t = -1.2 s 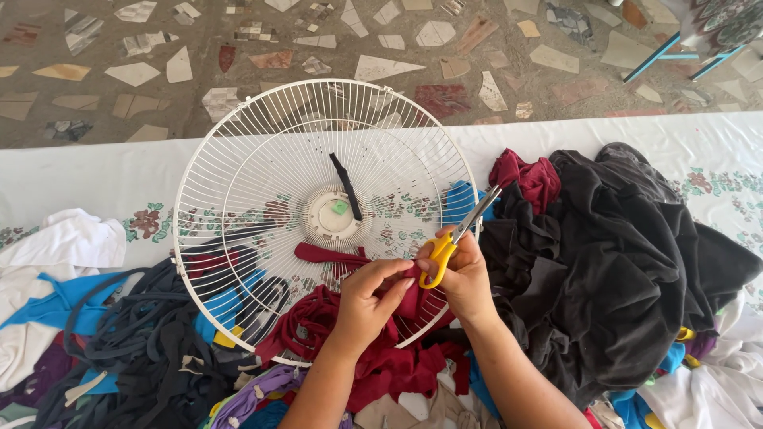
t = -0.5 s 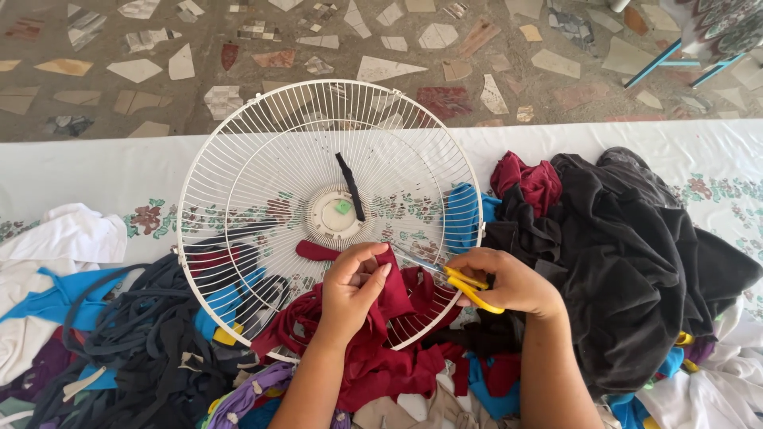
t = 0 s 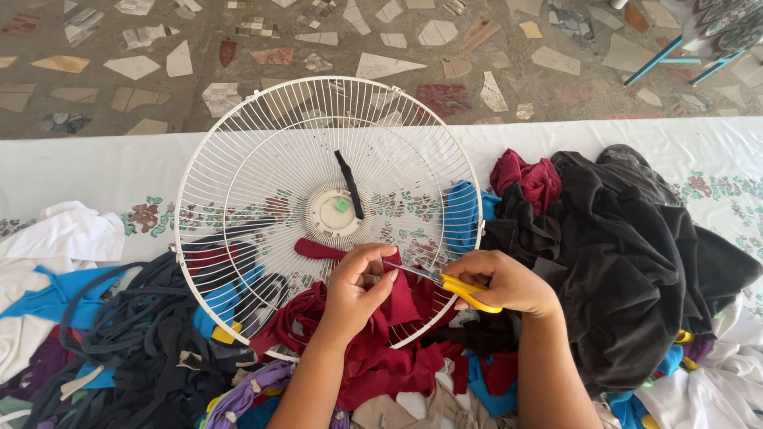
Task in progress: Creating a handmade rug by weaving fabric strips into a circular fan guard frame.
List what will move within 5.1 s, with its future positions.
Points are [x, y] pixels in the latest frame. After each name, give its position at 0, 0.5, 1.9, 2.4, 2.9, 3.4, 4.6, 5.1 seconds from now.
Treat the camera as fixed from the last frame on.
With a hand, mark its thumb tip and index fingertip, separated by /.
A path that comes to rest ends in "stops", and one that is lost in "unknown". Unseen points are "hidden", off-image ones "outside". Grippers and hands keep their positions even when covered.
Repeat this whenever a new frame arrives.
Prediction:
yellow-handled scissors: [446, 282] [443, 282] [447, 283] [449, 286] [453, 288] [456, 293] [457, 303] [452, 300]
maroon fabric piece: [397, 298] [395, 299] [401, 303] [403, 308] [403, 311] [403, 316] [399, 327] [398, 327]
left hand: [396, 274]/[395, 251] [396, 274]/[391, 249] [401, 279]/[397, 253] [404, 288]/[404, 259] [405, 293]/[406, 262] [408, 302]/[414, 271] [412, 322]/[426, 291] [410, 319]/[422, 285]
right hand: [457, 308]/[444, 276] [454, 309]/[441, 278] [458, 309]/[444, 278] [462, 312]/[447, 285] [466, 312]/[450, 288] [469, 318]/[453, 291] [475, 328]/[454, 302] [472, 326]/[452, 300]

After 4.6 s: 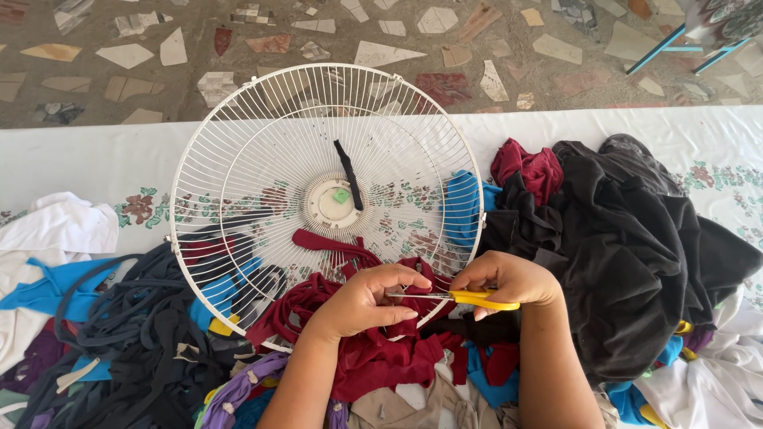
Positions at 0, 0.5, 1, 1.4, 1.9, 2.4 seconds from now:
yellow-handled scissors: [458, 297] [452, 294] [449, 237] [426, 248] [446, 235] [405, 257]
maroon fabric piece: [399, 322] [399, 321] [391, 299] [390, 298] [394, 297] [364, 302]
left hand: [412, 317]/[426, 285] [410, 314]/[423, 279] [391, 266]/[369, 216] [392, 266]/[370, 214] [400, 273]/[394, 243] [357, 238]/[360, 238]
right hand: [475, 322]/[455, 296] [472, 320]/[452, 294] [430, 269]/[433, 232] [399, 275]/[408, 240] [413, 261]/[423, 233] [383, 293]/[387, 251]

